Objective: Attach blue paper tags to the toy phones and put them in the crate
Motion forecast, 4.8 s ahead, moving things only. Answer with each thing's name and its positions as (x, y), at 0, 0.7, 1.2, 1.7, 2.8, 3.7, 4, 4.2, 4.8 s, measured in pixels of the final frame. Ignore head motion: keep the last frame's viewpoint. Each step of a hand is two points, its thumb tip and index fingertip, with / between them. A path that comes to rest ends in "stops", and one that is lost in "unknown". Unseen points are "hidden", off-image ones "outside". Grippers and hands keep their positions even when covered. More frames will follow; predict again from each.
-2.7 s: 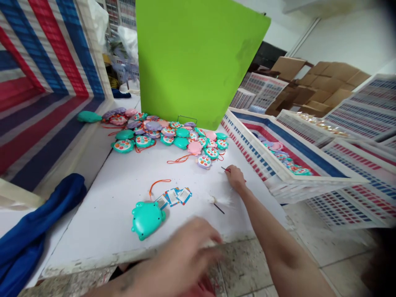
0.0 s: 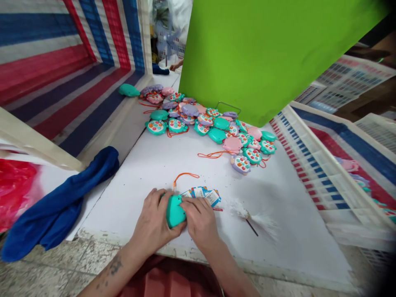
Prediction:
teal toy phone with orange cord: (175, 211) (168, 203) (185, 172) (175, 169) (175, 169) (178, 170) (184, 171) (187, 171) (192, 174)
slim red craft knife: (218, 210) (275, 208) (273, 198) stops
bundle of clear plastic tag fasteners: (249, 217) (249, 217) (241, 208) (231, 190) (249, 194) stops
left hand: (180, 219)/(175, 194) (170, 198)/(170, 185) (191, 165)/(193, 160) (225, 185)/(225, 189) (197, 178)/(194, 184) (189, 152)/(186, 158) (194, 149)/(191, 158) (196, 151)/(193, 160) (201, 157)/(204, 158)
right hand: (189, 209)/(179, 208) (248, 191)/(244, 185) (241, 208)/(237, 205) (236, 193)/(233, 188) (236, 165)/(230, 171) (184, 175)/(177, 175) (200, 165)/(196, 162) (202, 162)/(198, 161) (205, 160)/(200, 161)

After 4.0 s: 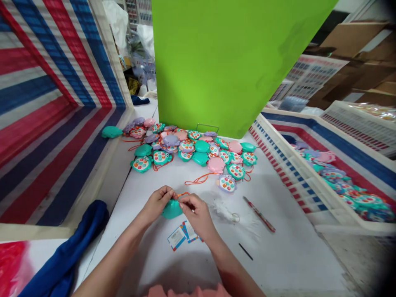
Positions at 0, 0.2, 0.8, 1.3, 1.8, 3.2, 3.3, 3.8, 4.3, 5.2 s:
teal toy phone with orange cord: (172, 209) (174, 208) (179, 211) (183, 207) (185, 209) (176, 224) (177, 224) (178, 225) stops
blue paper tag: (177, 238) (177, 238) (177, 238) (177, 238) (172, 234) (169, 213) (170, 213) (172, 215) (172, 217) (174, 219)
left hand: (175, 190)/(175, 197) (177, 192)/(177, 199) (182, 198)/(185, 198) (178, 209)/(177, 206) (175, 233)/(173, 225) (175, 221)/(172, 209) (176, 222)/(173, 209) (176, 223)/(176, 212) (177, 224)/(178, 212) (175, 225)/(178, 216)
right hand: (183, 204)/(179, 202) (185, 201)/(180, 200) (185, 201)/(183, 200) (192, 201)/(190, 202) (194, 207)/(193, 210) (178, 221)/(182, 231) (179, 221)/(183, 230) (180, 221)/(185, 229) (180, 218)/(182, 227) (181, 223)/(182, 228)

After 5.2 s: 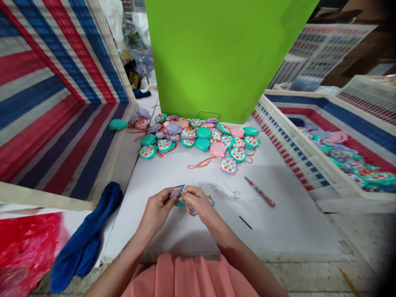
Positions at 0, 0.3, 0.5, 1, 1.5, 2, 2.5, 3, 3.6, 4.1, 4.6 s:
teal toy phone with orange cord: (181, 202) (182, 199) (185, 205) (183, 201) (182, 203) (179, 200) hidden hidden (173, 197) (171, 197) (171, 194)
blue paper tag: (177, 192) (175, 190) (176, 190) (174, 192) (176, 198) (170, 198) (175, 183) (176, 185) hidden hidden hidden
left hand: (179, 198)/(181, 191) (178, 196)/(179, 190) (179, 196)/(180, 189) (173, 188)/(180, 189) (171, 190)/(174, 192) (170, 186)/(173, 189) (177, 203)/(188, 199) (175, 198)/(184, 196) (166, 193)/(168, 191) (167, 195)/(171, 193) (169, 197)/(169, 197)
right hand: (184, 197)/(185, 201) (184, 197)/(186, 200) (184, 196)/(186, 199) (181, 193)/(183, 199) (181, 187)/(174, 189) (174, 196)/(171, 191) (177, 185)/(177, 187) (177, 187)/(176, 189) (175, 193)/(171, 196) (177, 195)/(173, 198) (177, 197)/(172, 200)

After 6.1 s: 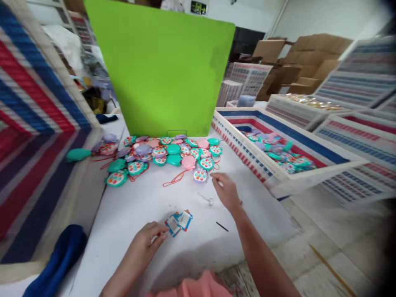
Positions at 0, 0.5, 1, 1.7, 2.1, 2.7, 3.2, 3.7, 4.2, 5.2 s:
blue paper tag: (185, 219) (185, 219) (185, 219) (185, 219) (185, 219) (185, 218) (185, 214) (175, 212) (173, 210) (172, 207)
bundle of clear plastic tag fasteners: (209, 200) (209, 200) (202, 201) (192, 202) (202, 200) (209, 202) (215, 203) stops
left hand: (166, 232)/(171, 231) (170, 233)/(178, 231) (165, 226)/(169, 225) (177, 209)/(179, 203) (168, 203)/(170, 205) (183, 213)/(185, 212) (183, 215)/(182, 208) (177, 208)/(176, 206) (173, 209)/(174, 205) (168, 209)/(173, 206)

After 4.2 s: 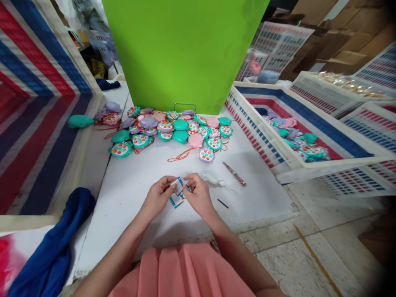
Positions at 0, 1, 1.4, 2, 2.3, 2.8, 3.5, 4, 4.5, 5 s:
teal toy phone with orange cord: (121, 149) (121, 149) (121, 149) (121, 149) (121, 149) (120, 157) (171, 196) (172, 202) (165, 199) (156, 212)
blue paper tag: (178, 186) (178, 184) (175, 189) (168, 201) (169, 193) (183, 178) (181, 171) (177, 178) (189, 181) (184, 185)
left hand: (178, 185)/(179, 182) (173, 185)/(178, 182) (172, 187)/(177, 181) (162, 191)/(167, 196) (151, 169)/(153, 166) (128, 159)/(127, 157) (171, 187)/(170, 195) (175, 204)/(175, 192) (161, 198)/(164, 186) (157, 221)/(155, 199)
right hand: (187, 187)/(185, 180) (181, 185)/(179, 179) (177, 183)/(177, 184) (170, 187)/(170, 195) (170, 189)/(174, 193) (185, 173)/(187, 179) (182, 176)/(180, 176) (177, 179)/(176, 181) (192, 185)/(188, 180) (234, 176)/(231, 172)

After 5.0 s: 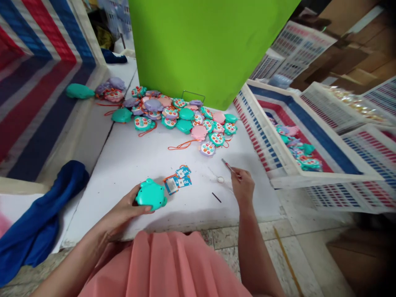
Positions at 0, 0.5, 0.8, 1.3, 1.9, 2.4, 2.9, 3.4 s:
teal toy phone with orange cord: (152, 195) (143, 203) (142, 202) (141, 201) (140, 203) stops
slim red craft knife: (231, 169) (230, 166) (230, 160) (199, 161) hidden hidden hidden hidden
left hand: (153, 204)/(152, 183) (143, 211)/(145, 189) (144, 216)/(143, 186) (144, 215)/(145, 184) (146, 218)/(145, 184) (147, 221)/(146, 186) stops
right hand: (233, 173)/(231, 169) (233, 168)/(234, 164) (230, 161)/(228, 158) (198, 164)/(196, 159) (152, 197)/(143, 197) (154, 197)/(145, 198) stops

